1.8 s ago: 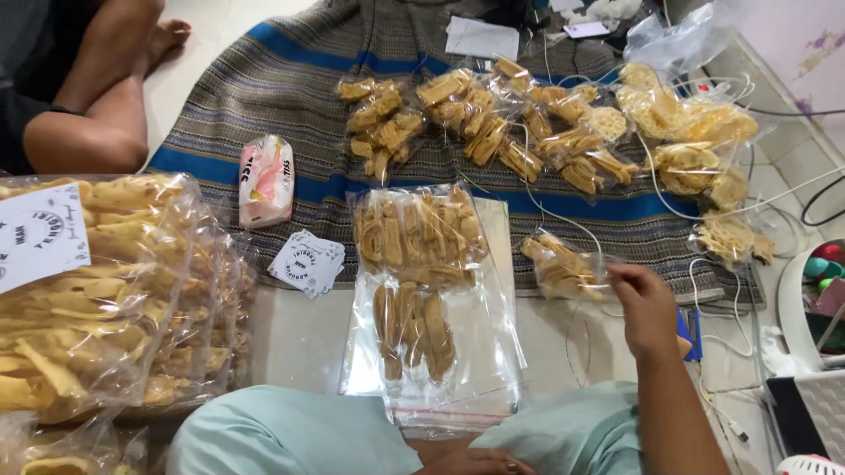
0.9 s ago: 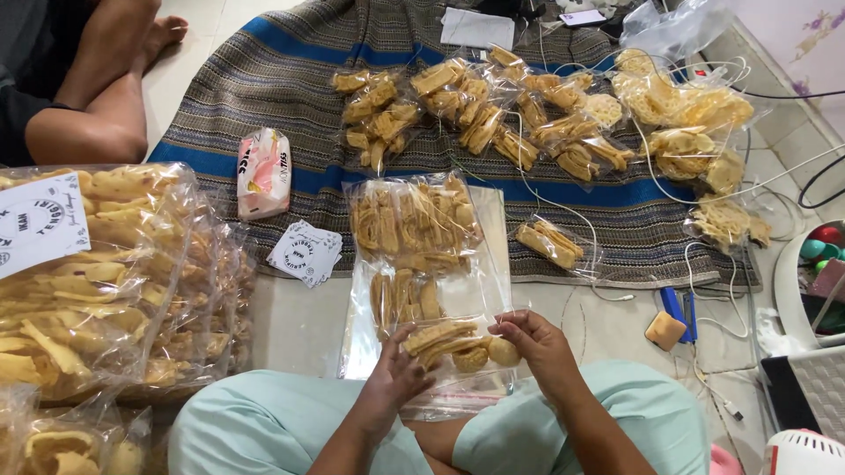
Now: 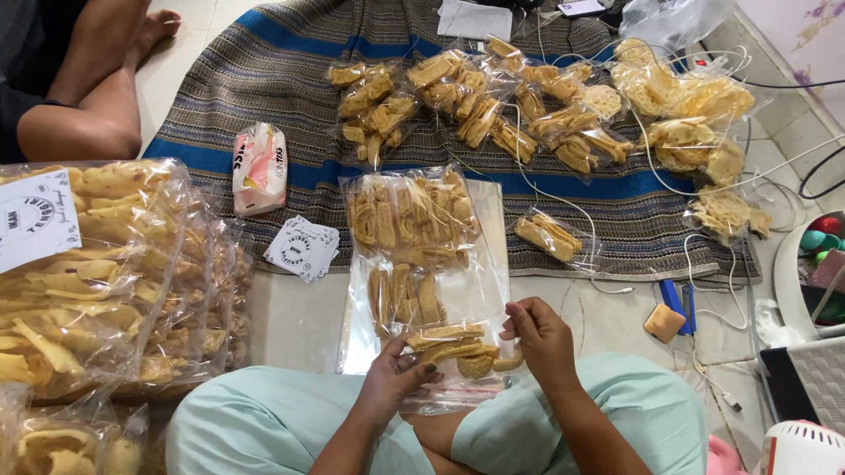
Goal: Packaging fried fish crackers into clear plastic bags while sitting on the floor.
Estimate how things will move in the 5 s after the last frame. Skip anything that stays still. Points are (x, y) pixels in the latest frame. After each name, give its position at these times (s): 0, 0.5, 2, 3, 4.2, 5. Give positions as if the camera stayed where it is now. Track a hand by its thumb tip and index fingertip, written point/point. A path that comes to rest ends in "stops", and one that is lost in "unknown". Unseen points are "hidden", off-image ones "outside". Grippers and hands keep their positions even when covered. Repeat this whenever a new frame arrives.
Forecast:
small clear packet of fish crackers: (459, 351) (456, 350) (494, 370) (472, 388) (457, 311) (452, 291)
left hand: (428, 369)/(417, 334) (425, 364)/(420, 335) (445, 360)/(449, 316) (437, 354)/(445, 328) (450, 337)/(446, 328) (428, 312)/(417, 321)
right hand: (511, 308)/(506, 316) (533, 307)/(504, 299) (516, 386)/(513, 368) (493, 419)/(496, 394) (463, 379)/(464, 350) (451, 327)/(462, 319)

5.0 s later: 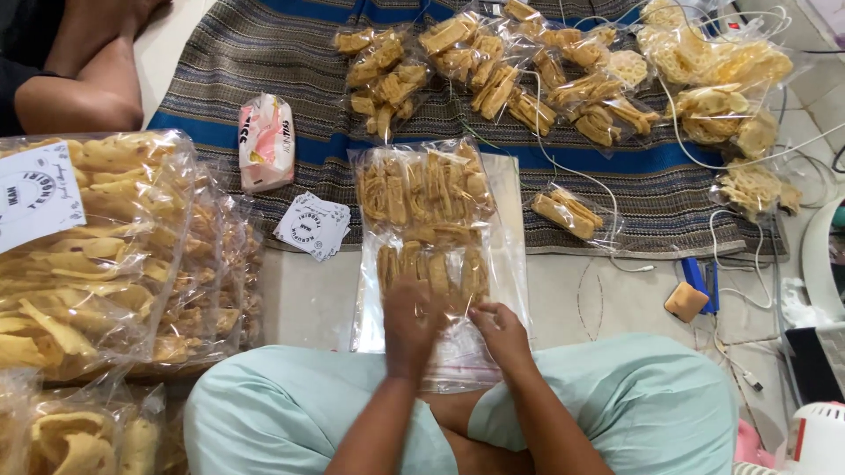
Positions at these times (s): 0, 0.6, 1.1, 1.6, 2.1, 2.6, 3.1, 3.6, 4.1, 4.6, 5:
small clear packet of fish cracker sticks: (568, 212) (568, 212) (568, 212) (568, 212) (568, 212) (565, 220) (526, 263) (471, 318) (480, 320) (465, 317) (462, 312)
left hand: (442, 299)/(430, 307) (405, 283)/(375, 273) (426, 291)/(378, 270) (436, 295)/(377, 263) (422, 295)/(381, 267) (423, 302)/(398, 268) (427, 312)/(425, 288) (441, 325)/(437, 300) (451, 333)/(442, 296) (434, 323)/(419, 302) (435, 322)/(421, 301)
right hand: (463, 313)/(474, 305) (447, 305)/(480, 266) (441, 314)/(476, 263) (439, 315)/(473, 264) (543, 309)/(544, 296) (585, 260)/(579, 237) (574, 306)/(575, 285) (538, 321)/(525, 295) (532, 321)/(524, 307) (530, 313)/(550, 267) (474, 346)/(463, 334)

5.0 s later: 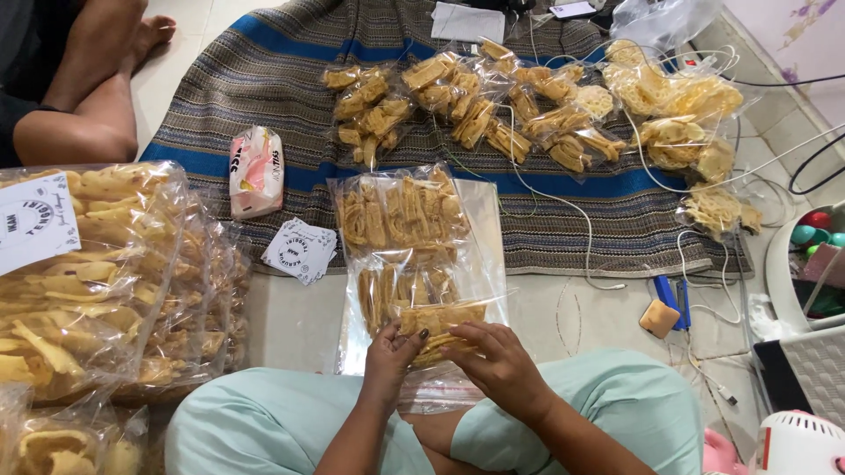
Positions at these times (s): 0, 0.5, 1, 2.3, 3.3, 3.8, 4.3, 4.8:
small clear packet of fish cracker sticks: (442, 330) (443, 328) (459, 340) (485, 349) (483, 340) (479, 298) stops
left hand: (419, 340)/(406, 319) (422, 340)/(406, 316) (433, 348)/(421, 318) (448, 369)/(469, 335) (449, 369)/(462, 349) (459, 366)/(460, 352) (432, 365)/(441, 326) (437, 364)/(439, 334)
right hand: (456, 363)/(445, 351) (464, 354)/(455, 345) (507, 351)/(500, 307) (493, 399)/(496, 355) (492, 373)/(491, 336) (485, 355)/(489, 315) (486, 359)/(476, 330) (482, 363)/(463, 320)

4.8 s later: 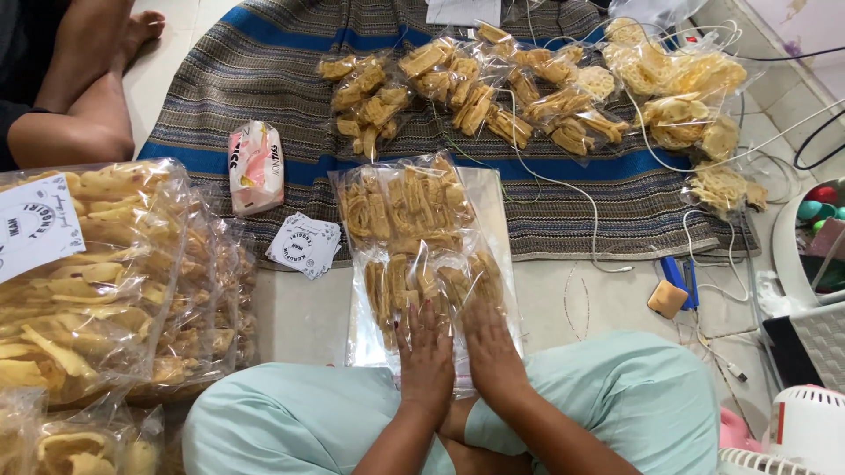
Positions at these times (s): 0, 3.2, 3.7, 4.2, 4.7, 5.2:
small clear packet of curved fish crackers: (572, 136) (572, 136) (580, 184) (543, 316) (521, 333) (500, 357)
right hand: (486, 351)/(466, 309) (574, 176)/(585, 169) (629, 194)/(643, 180) (598, 305)/(593, 290) (579, 314)/(569, 298) (561, 323)/(552, 308)

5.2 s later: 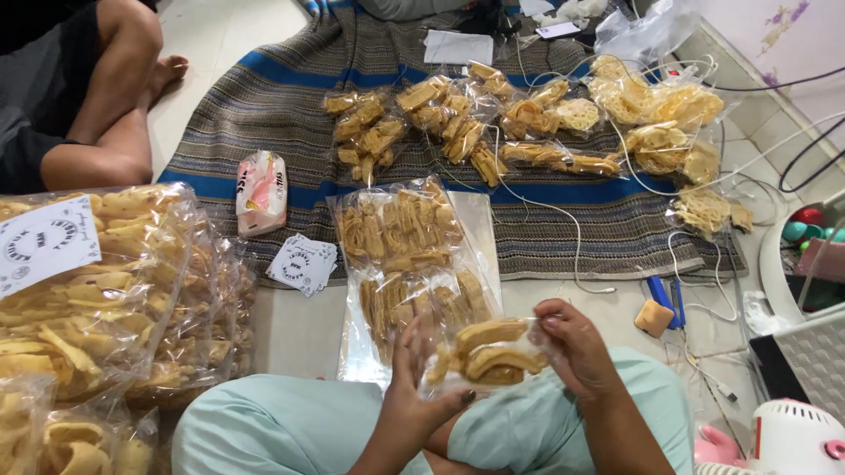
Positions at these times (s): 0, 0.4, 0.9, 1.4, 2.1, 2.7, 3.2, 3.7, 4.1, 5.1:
small clear packet of curved fish crackers: (488, 352) (470, 354) (476, 357) (534, 371) (490, 365) (460, 345) (447, 323) (441, 309) (442, 306) (443, 296)
left hand: (464, 393)/(418, 319) (438, 369)/(417, 323) (435, 367)/(426, 332) (452, 400)/(453, 383) (444, 403)/(438, 354) (451, 391)/(436, 356) (440, 392)/(431, 350) (449, 398)/(438, 363) (454, 394)/(434, 365) (451, 397)/(436, 359)
right hand: (549, 323)/(540, 309) (513, 360)/(491, 305) (497, 362)/(484, 341) (539, 382)/(525, 357) (495, 383)/(507, 353) (451, 388)/(469, 338) (451, 372)/(465, 324) (463, 371)/(445, 329) (451, 351)/(440, 316) (445, 337)/(449, 299)

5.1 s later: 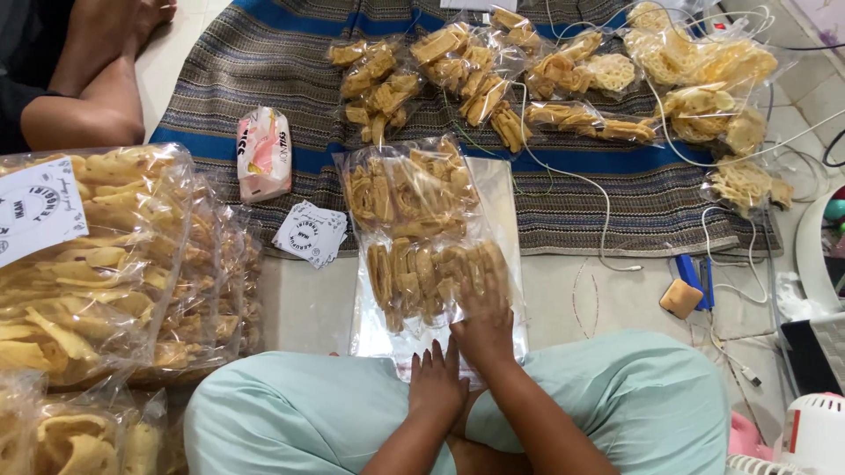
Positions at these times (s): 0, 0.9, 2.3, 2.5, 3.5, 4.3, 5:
left hand: (463, 378)/(447, 339) (461, 380)/(448, 337) (456, 356)/(435, 344) (452, 332)/(427, 329) (442, 365)/(428, 344) (471, 372)/(462, 341) (472, 369)/(465, 341)
right hand: (459, 319)/(464, 280) (457, 309)/(466, 286) (450, 298)/(471, 270) (470, 332)/(453, 296) (478, 369)/(462, 341) (492, 346)/(485, 341) (498, 352)/(496, 345)

